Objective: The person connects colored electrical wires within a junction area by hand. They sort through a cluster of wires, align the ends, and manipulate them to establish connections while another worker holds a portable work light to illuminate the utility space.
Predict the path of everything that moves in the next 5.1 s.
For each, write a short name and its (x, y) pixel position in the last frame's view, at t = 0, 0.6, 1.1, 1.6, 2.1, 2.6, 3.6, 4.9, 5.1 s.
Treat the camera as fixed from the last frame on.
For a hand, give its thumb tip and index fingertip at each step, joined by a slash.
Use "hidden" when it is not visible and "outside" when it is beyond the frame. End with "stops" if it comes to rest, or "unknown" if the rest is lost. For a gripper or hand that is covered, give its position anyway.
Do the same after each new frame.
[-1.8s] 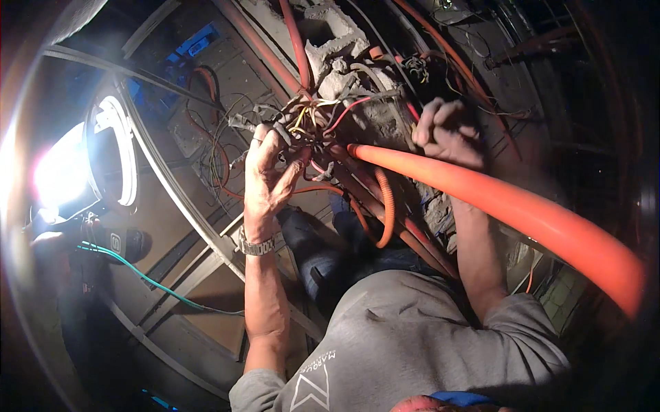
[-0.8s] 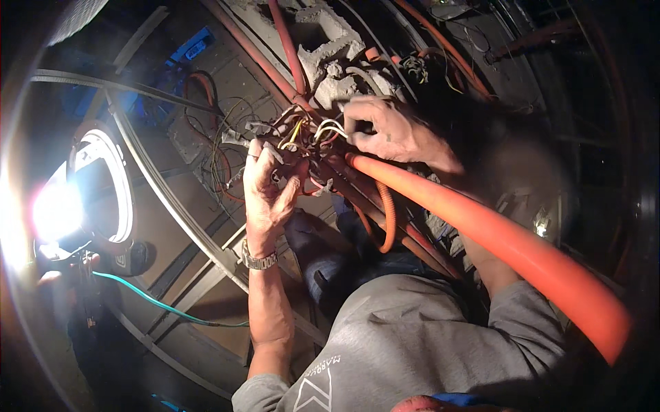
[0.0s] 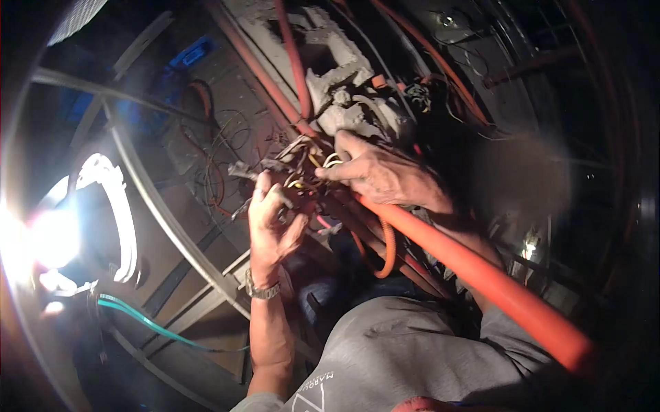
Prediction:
cluster of colored electrical wires: (301, 173) (306, 173) (299, 180) (303, 172) (310, 172) (313, 182) (299, 193) stops
left hand: (307, 210)/(299, 198) (308, 210)/(287, 187) (313, 221)/(296, 213) (316, 204)/(306, 197) (313, 200)/(299, 187) (314, 214)/(284, 185) (165, 317)/(161, 315) (168, 290)/(167, 288) (167, 294)/(168, 294)
right hand: (351, 175)/(322, 172) (346, 192)/(327, 177) (339, 192)/(325, 172) (354, 174)/(323, 166) (423, 141)/(411, 123) (431, 183)/(405, 169) (434, 158)/(395, 148) (375, 297)/(377, 279) (368, 340)/(370, 319)

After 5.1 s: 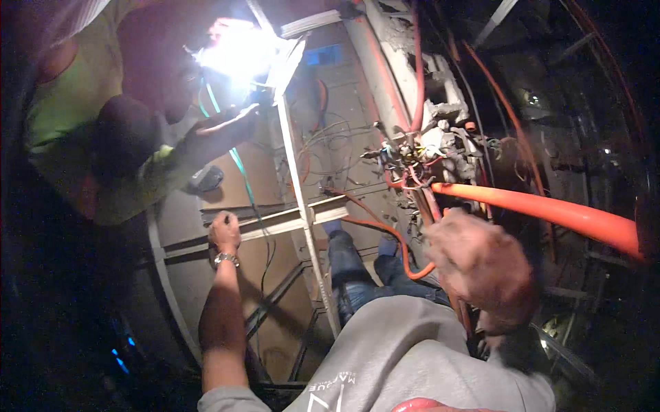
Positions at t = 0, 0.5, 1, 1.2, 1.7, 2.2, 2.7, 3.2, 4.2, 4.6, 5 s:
left hand: (231, 213)/(230, 214) (231, 203)/(230, 208) (217, 211)/(214, 210) (234, 200)/(233, 208) (229, 207)/(228, 213) (222, 218)/(218, 221) (217, 221)/(213, 223) (224, 215)/(222, 217) (233, 208)/(231, 208) (234, 209)/(233, 211) (232, 212)/(231, 215)
right hand: (430, 253)/(438, 232) (414, 287)/(426, 247) (411, 281)/(413, 236) (398, 265)/(400, 220) (429, 277)/(433, 229) (446, 331)/(458, 269) unknown

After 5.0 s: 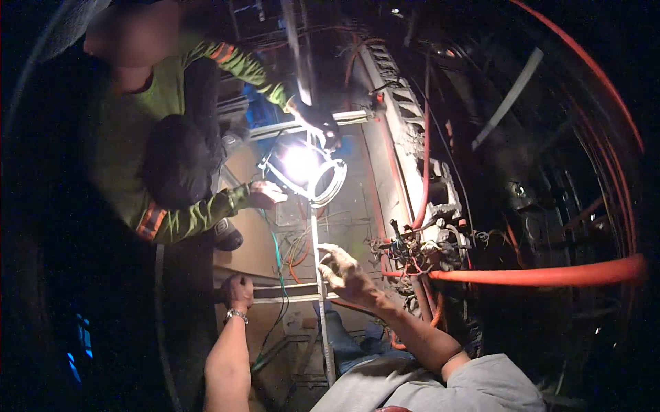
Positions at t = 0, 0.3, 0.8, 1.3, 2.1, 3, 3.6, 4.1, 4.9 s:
portable work light with ring frame: (305, 169) (305, 169) (305, 169) (298, 176) (286, 160) (342, 135) (373, 142) (330, 152) (316, 163)
right hand: (320, 266)/(319, 245) (312, 271)/(310, 251) (298, 211)/(288, 211) (284, 202)/(282, 205) (297, 203)/(294, 203) (323, 181)/(323, 175) (352, 174)/(350, 168) (334, 188)/(330, 179) (309, 204)/(305, 195)

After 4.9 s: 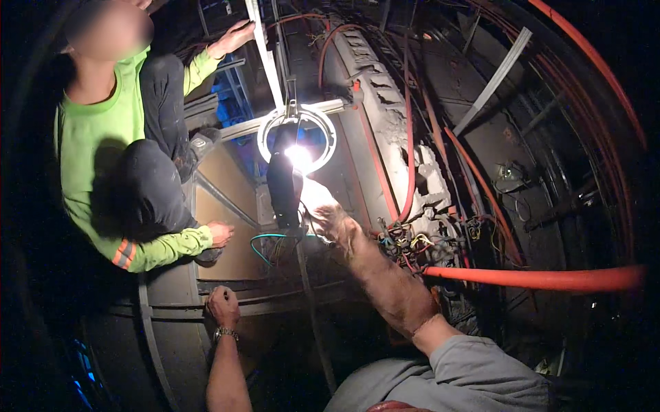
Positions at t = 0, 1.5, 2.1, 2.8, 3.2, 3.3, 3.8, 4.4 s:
portable work light with ring frame: (294, 163) (333, 145) (302, 177) (298, 193) (303, 187) (306, 189) (310, 193) (352, 138)
right hand: (291, 206)/(286, 196) (358, 183)/(352, 191) (312, 223)/(307, 219) (306, 227)/(302, 228) (302, 224)/(300, 220) (300, 223)/(298, 217) (295, 219)/(294, 208) (325, 171)/(324, 160)

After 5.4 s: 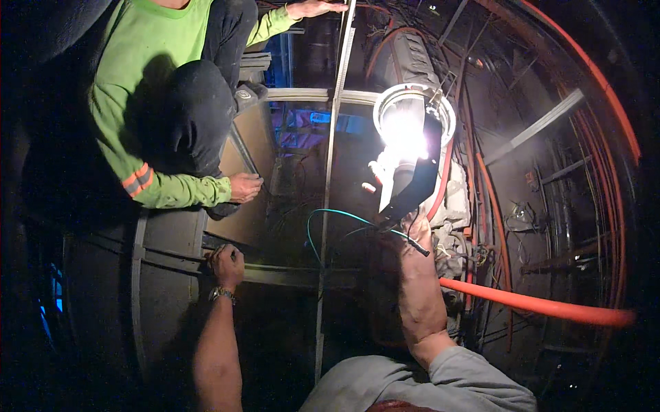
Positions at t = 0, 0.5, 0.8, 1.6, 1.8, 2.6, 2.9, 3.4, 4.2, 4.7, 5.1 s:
portable work light with ring frame: (409, 142) (399, 153) (398, 152) (413, 156) (414, 159) (337, 202) (347, 206) (330, 217) (336, 235) (317, 242) (340, 217)
right hand: (380, 162)/(382, 147) (378, 173)/(382, 157) (384, 178)/(389, 162) (390, 186)/(395, 169) (393, 189)/(399, 171) (354, 233)/(346, 235) (349, 239)/(339, 240) (340, 255)/(329, 255) (358, 260)/(345, 262) (332, 258)/(320, 261) (347, 250)/(334, 252)

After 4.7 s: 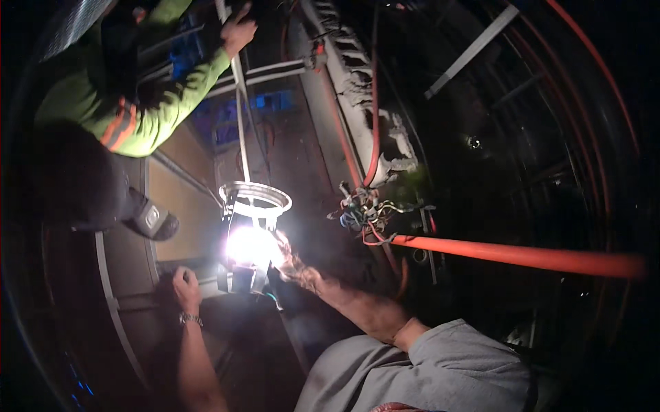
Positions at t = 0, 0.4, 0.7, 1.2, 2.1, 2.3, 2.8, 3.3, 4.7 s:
portable work light with ring frame: (251, 239) (264, 204) (286, 184) (284, 184) (267, 172) (266, 172) (270, 165) (271, 171) (270, 185)
right hand: (271, 250)/(262, 255) (282, 238)/(272, 241) (295, 229)/(283, 232) (298, 221)/(285, 225) (292, 212)/(276, 217) (293, 211)/(276, 217) (300, 209)/(282, 214) (302, 212)/(282, 217) (306, 219)/(283, 224)

